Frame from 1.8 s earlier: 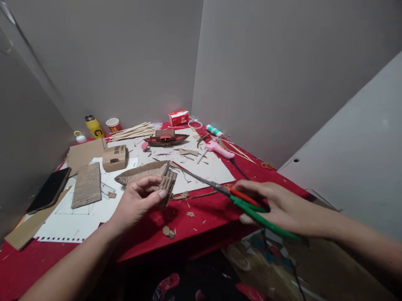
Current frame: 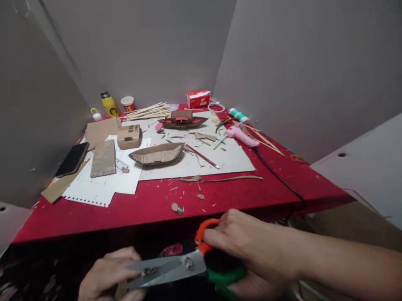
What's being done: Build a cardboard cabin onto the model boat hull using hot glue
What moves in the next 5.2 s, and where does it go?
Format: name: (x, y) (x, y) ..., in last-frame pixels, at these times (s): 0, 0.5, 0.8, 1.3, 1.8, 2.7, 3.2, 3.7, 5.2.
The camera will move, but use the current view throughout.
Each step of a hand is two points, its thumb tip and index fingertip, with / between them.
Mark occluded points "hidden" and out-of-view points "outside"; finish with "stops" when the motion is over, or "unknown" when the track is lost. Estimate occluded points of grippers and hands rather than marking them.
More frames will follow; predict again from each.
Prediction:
bunch of small cardboard strips: hidden outside outside (192, 209) (116, 265) (161, 205) (169, 159) (158, 180) (164, 183)
scissors with orange and green handles: (198, 263) (181, 266) (232, 197) (240, 148) (236, 152) stops
cardboard cabin piece with window cutouts: (129, 136) (129, 136) (129, 136) (129, 136) (129, 136) (129, 136) (129, 136) (129, 136) (152, 144)
right hand: (226, 285)/(220, 260) (182, 299)/(182, 274) (245, 217)/(236, 203) (250, 157)/(263, 156) (168, 230)/(169, 190) (163, 195)/(168, 189) (174, 150)/(178, 150) (164, 174)/(167, 174) (170, 127)/(165, 128)

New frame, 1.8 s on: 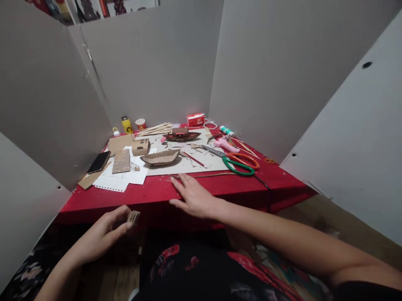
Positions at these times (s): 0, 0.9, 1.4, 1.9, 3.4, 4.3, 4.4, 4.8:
bunch of small cardboard strips: (133, 218) (162, 177) (170, 156) (162, 171) (167, 176) stops
cardboard cabin piece with window cutouts: (141, 146) (141, 146) (141, 146) (141, 146) (159, 151) (157, 162) (156, 160) (160, 156)
left hand: (134, 223)/(136, 226) (148, 179)/(150, 180) unknown
right hand: (168, 204)/(170, 180) (163, 165)/(167, 168) (172, 149)/(176, 151) (166, 166)/(168, 167) (171, 137)/(168, 138) (173, 147)/(168, 148) (173, 145)/(167, 146) (171, 143)/(166, 143)

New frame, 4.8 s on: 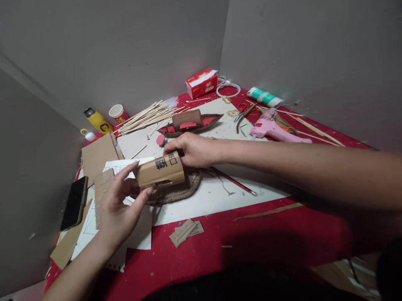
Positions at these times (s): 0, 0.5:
cardboard cabin piece with window cutouts: (160, 171) (183, 188)
unpainted cardboard boat hull: (176, 190) (158, 189)
left hand: (149, 191)/(136, 165) (155, 209)/(160, 193)
right hand: (176, 160)/(167, 164) (174, 176)/(172, 178)

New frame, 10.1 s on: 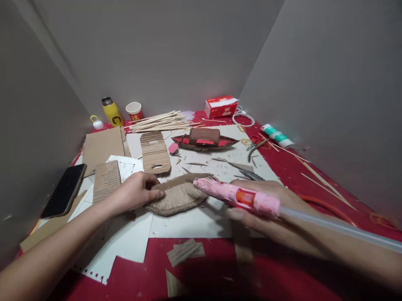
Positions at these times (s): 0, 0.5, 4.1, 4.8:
pink hot glue gun: (239, 196) (211, 196) (240, 197) (236, 206)
unpainted cardboard boat hull: (178, 195) (182, 197) (185, 198) (191, 195)
left hand: (162, 193)/(157, 195) (161, 192)/(161, 198) (169, 185)/(168, 189) (174, 225)/(183, 216)
right hand: (225, 207)/(201, 184) (200, 206)/(181, 192) (223, 202)/(203, 188) (223, 210)/(216, 217)

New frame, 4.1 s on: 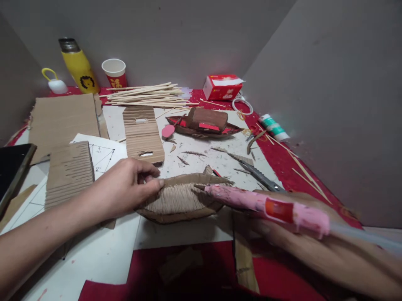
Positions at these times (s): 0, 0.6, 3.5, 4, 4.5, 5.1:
pink hot glue gun: (267, 207) (260, 220) hidden hidden hidden (283, 170)
unpainted cardboard boat hull: (181, 198) (192, 196) (189, 200) (189, 199) (185, 200) (185, 200)
left hand: (161, 182)/(158, 186) (171, 243)/(181, 224) (172, 246)/(180, 231) (175, 244)/(179, 229) (130, 136)/(123, 133) (134, 120)/(119, 119)
right hand: (239, 211)/(209, 189) (251, 231)/(228, 231) unknown

